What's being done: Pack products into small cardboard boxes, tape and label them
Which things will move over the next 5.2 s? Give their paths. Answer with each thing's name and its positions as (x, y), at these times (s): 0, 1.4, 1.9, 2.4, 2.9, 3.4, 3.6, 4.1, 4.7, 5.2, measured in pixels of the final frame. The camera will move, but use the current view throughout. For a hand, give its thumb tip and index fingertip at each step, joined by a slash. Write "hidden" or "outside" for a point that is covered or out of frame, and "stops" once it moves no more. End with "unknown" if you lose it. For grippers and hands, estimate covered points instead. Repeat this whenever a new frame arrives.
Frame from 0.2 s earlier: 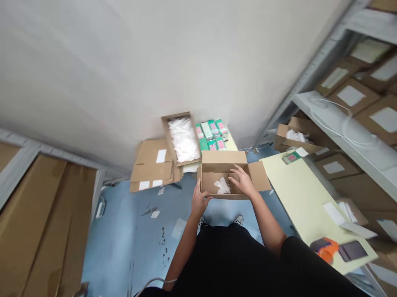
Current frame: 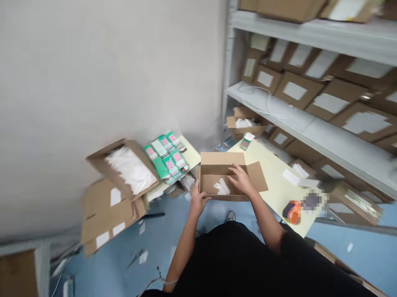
open cardboard box: (225, 177) (272, 150) (272, 150) (272, 150) (277, 157) (283, 164) (266, 164) (168, 197) (118, 214) (125, 208)
green product carton: (246, 142) (244, 136) (248, 132) (266, 163) (266, 171) (265, 178) (252, 180) (195, 197) (160, 203) (161, 200)
left hand: (210, 197)/(208, 197) (245, 131)/(241, 129) (247, 125)/(245, 117) (260, 151)/(261, 151) (255, 168)/(258, 161) (253, 173)/(253, 174) (239, 179)/(238, 180) (175, 215)/(175, 217) (139, 229)/(140, 232) (143, 227)/(143, 228)
right hand: (229, 177)/(227, 170) (251, 127)/(248, 130) (263, 133)/(262, 135) (281, 162)/(287, 165) (274, 173)/(281, 170) (305, 180)/(322, 177) (296, 174)/(312, 168) (179, 170)/(177, 162) (141, 176)/(140, 167) (142, 170)/(143, 170)

